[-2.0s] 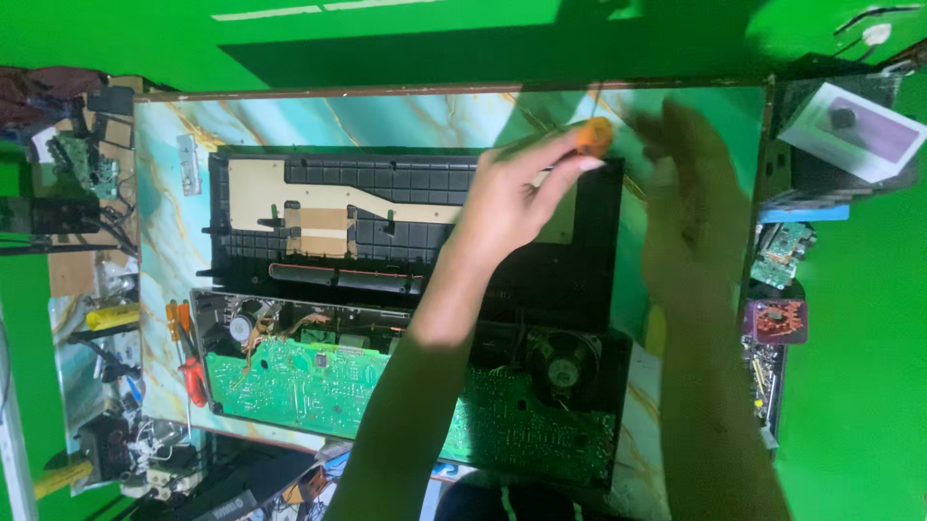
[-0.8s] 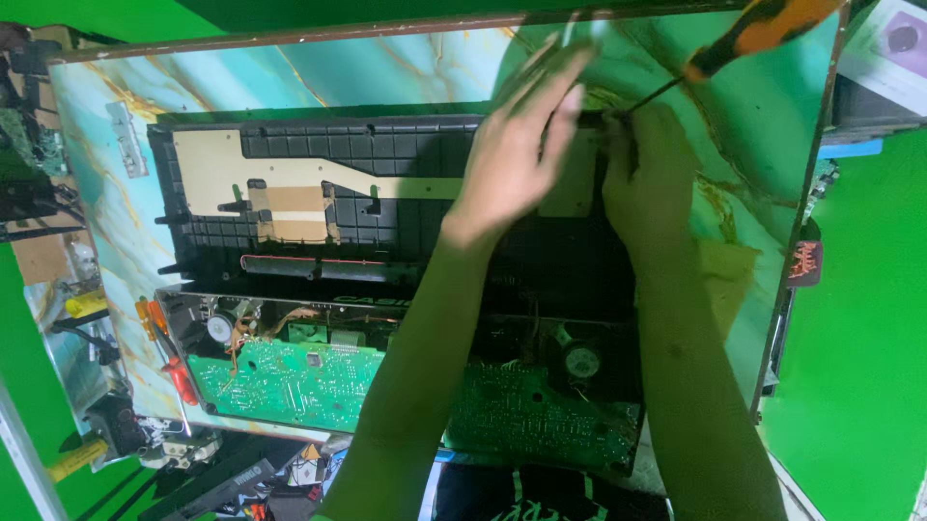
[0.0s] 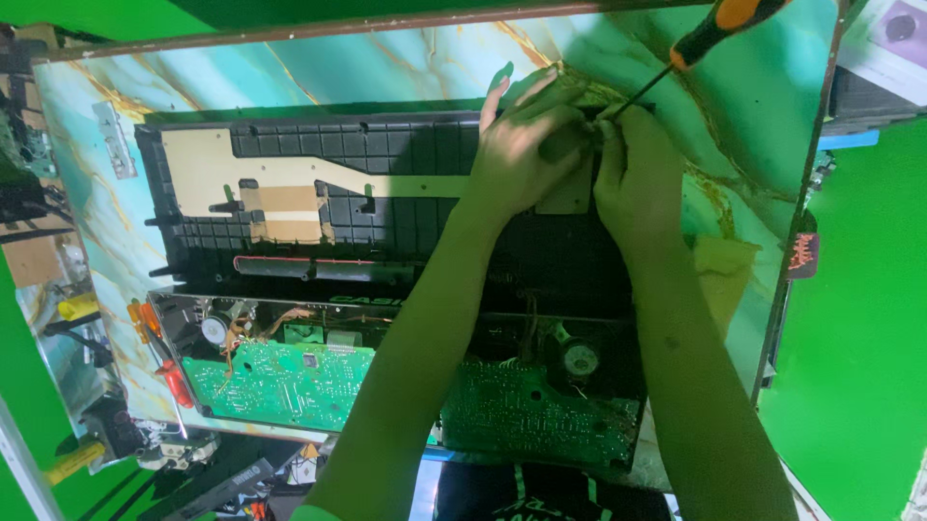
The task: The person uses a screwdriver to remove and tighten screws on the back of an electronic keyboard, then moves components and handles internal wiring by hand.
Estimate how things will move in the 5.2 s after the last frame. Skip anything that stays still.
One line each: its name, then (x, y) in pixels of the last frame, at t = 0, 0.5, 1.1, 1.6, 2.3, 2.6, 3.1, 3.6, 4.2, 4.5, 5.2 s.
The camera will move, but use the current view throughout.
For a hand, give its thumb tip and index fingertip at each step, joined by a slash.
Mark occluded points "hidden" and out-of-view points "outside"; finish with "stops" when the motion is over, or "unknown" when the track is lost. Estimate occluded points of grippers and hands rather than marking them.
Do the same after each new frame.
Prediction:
orange and black long screwdriver: (702, 41) (702, 60) (651, 87) (620, 128) (702, 105) (665, 98) (660, 78) (711, 102) (689, 122) (658, 101) (711, 125)
left hand: (579, 151)/(572, 114) (576, 144)/(569, 112) (638, 132)/(646, 48) (624, 138)/(620, 88) (625, 143)/(628, 94) (600, 135)/(615, 115) (610, 128)/(607, 52) (638, 152)/(671, 92) (622, 165)/(659, 113) (612, 161)/(641, 118) (606, 159)/(618, 150)
right hand: (608, 125)/(606, 120) (607, 127)/(606, 122) (639, 150)/(651, 123) (670, 121)/(668, 77) (653, 126)/(722, 0) (662, 114)/(687, 2) (674, 103)/(710, 28) (702, 120)/(751, 11) (661, 156)/(700, 72) (664, 181)/(705, 66) (652, 167)/(747, 54)

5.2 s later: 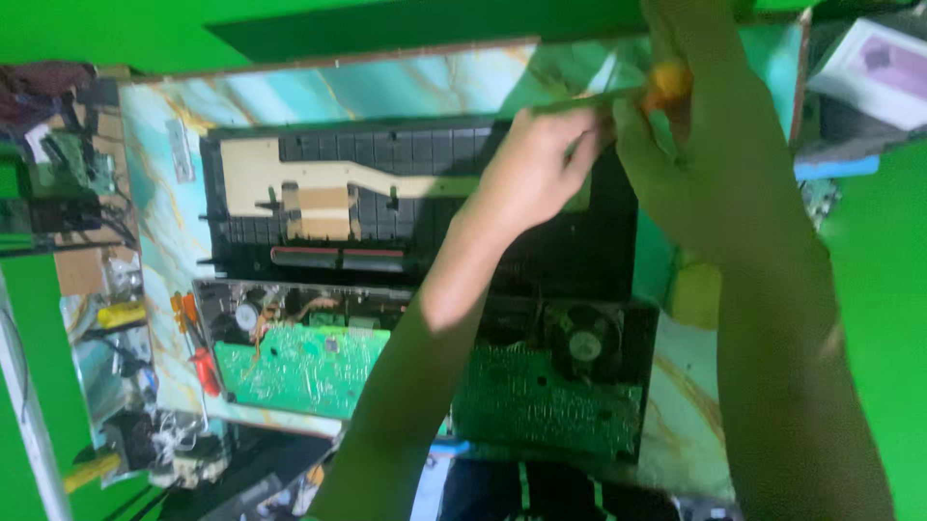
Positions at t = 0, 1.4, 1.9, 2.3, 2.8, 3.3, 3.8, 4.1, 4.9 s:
orange and black long screwdriver: (665, 84) (626, 71) (600, 86) (645, 87) (838, 218) (618, 400) (613, 520) outside (901, 514)
left hand: (590, 133)/(600, 124) (606, 114)/(605, 103) (621, 118)/(603, 97) (550, 160)/(554, 122) (577, 339)/(578, 302) (518, 520)/outside outside outside outside
right hand: (611, 107)/(665, 5) (614, 122)/(655, 96) (601, 123)/(611, 120) (616, 120)/(611, 113) (660, 305)/(648, 300) outside/(572, 518) outside outside outside

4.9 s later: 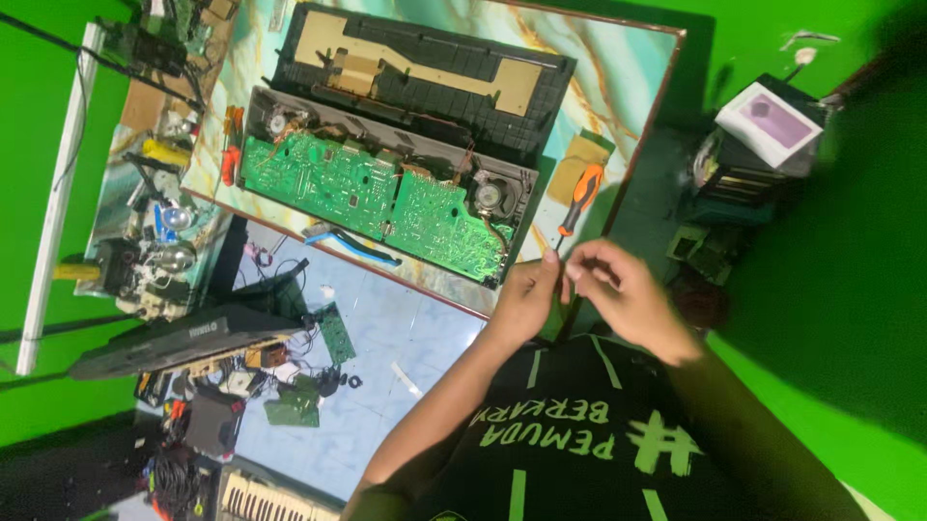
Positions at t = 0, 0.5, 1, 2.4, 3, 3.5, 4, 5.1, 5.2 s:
orange and black long screwdriver: (578, 205) (541, 165) (564, 140) (574, 64) outside outside outside outside outside
left hand: (558, 253)/(565, 294) (552, 218)/(544, 217) (584, 178)/(592, 182) (587, 83)/(583, 90) outside (543, 35)/(531, 39) (510, 54)/(498, 61) stops
right hand: (576, 275)/(573, 267) (570, 207)/(567, 198) (597, 163)/(587, 157) (599, 94)/(591, 93) (619, 75)/(596, 78) (551, 11)/(547, 19) (514, 27)/(510, 37) stops

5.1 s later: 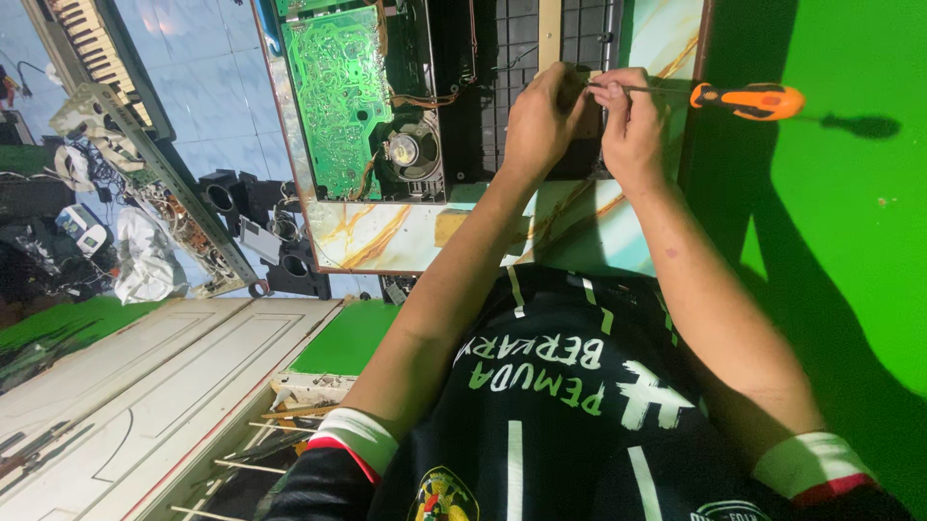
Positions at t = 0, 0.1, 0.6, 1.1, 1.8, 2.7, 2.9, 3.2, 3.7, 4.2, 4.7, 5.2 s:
orange and black long screwdriver: (724, 98) (722, 102) (706, 102) (658, 78) (630, 98) (618, 95) (625, 104) (615, 107) (636, 103) (618, 89) (632, 86) (622, 92)
left hand: (585, 92)/(571, 75) (585, 91)/(574, 76) (585, 92)/(577, 80) (581, 90)/(573, 69) (614, 107)/(625, 60) (615, 116)/(622, 83) (615, 116)/(615, 83) (608, 119)/(619, 79) (613, 118)/(627, 72) (613, 107)/(624, 50) (617, 120)/(635, 53) (604, 121)/(609, 64)
right hand: (614, 82)/(602, 81) (614, 82)/(603, 79) (608, 82)/(601, 78) (600, 91)/(595, 87) (637, 106)/(640, 65) (613, 120)/(605, 78) (600, 122)/(609, 82) (603, 134)/(616, 81) (616, 123)/(630, 73) (604, 117)/(631, 62) (605, 120)/(658, 61) (602, 123)/(642, 73)

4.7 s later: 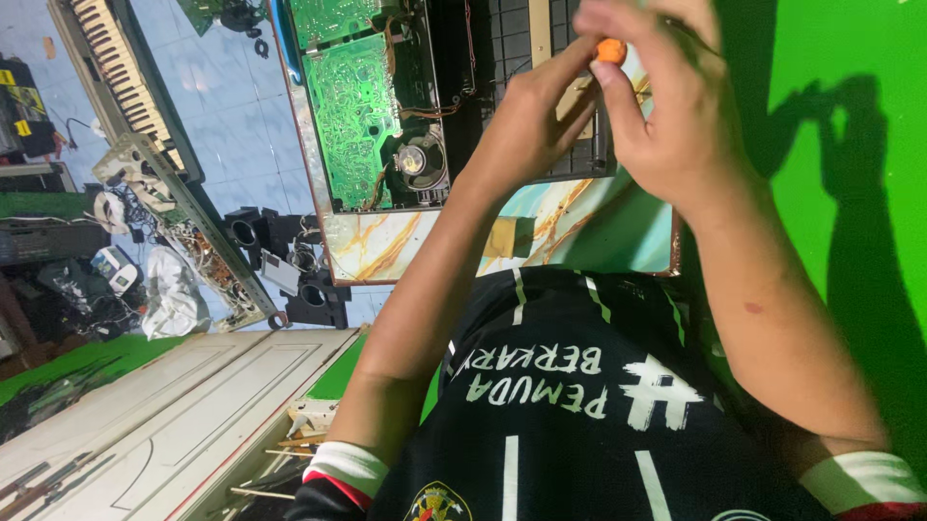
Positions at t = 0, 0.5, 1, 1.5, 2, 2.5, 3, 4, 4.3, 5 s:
orange and black long screwdriver: (610, 52) (603, 64) (625, 67) (594, 48) (625, 44) (590, 51) (622, 76) (640, 162) (657, 175) (678, 194)
left hand: (603, 95)/(611, 29) (593, 101)/(592, 46) (610, 97)/(614, 57) (601, 72)/(610, 38) (604, 88)/(604, 38) (594, 70)/(594, 49) (621, 109)/(621, 60) (506, 247)/(508, 233) (522, 241)/(520, 223) (553, 237)/(556, 220)
right hand: (586, 80)/(623, 13) (585, 86)/(615, 35) (583, 81)/(635, 25) (592, 80)/(603, 45) (592, 58)/(620, 43) (600, 71)/(612, 59) (595, 148)/(595, 124) (585, 183)/(581, 179) (592, 191)/(585, 185) (596, 220)/(592, 215)

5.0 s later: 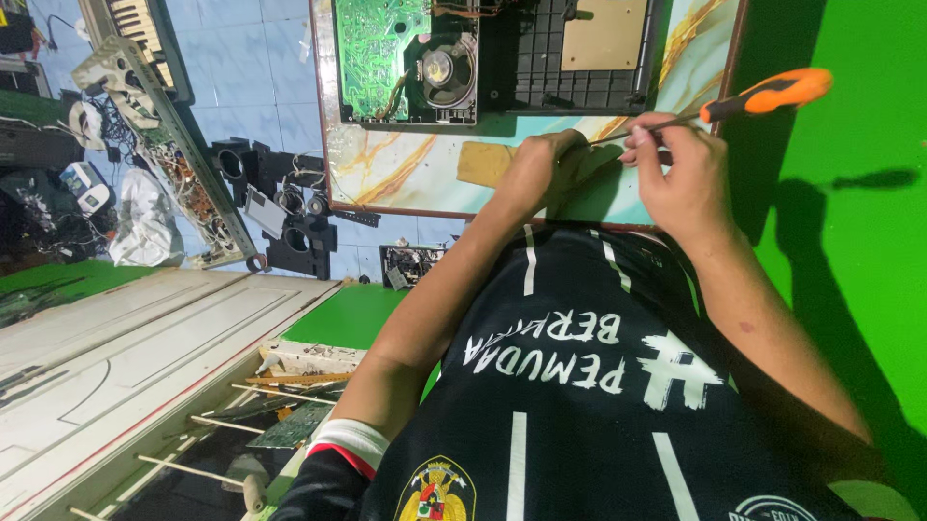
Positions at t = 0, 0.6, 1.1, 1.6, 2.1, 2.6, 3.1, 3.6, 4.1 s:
orange and black long screwdriver: (739, 104) (739, 116) (734, 143) (792, 76) outside outside outside outside outside
left hand: (580, 163)/(585, 145) (561, 149)/(563, 128) (582, 161)/(593, 122) (587, 117)/(604, 84) (587, 3)/outside outside outside outside outside
right hand: (640, 131)/(635, 127) (655, 141)/(653, 135) (619, 141)/(616, 135) (624, 97)/(625, 88) outside outside outside outside outside

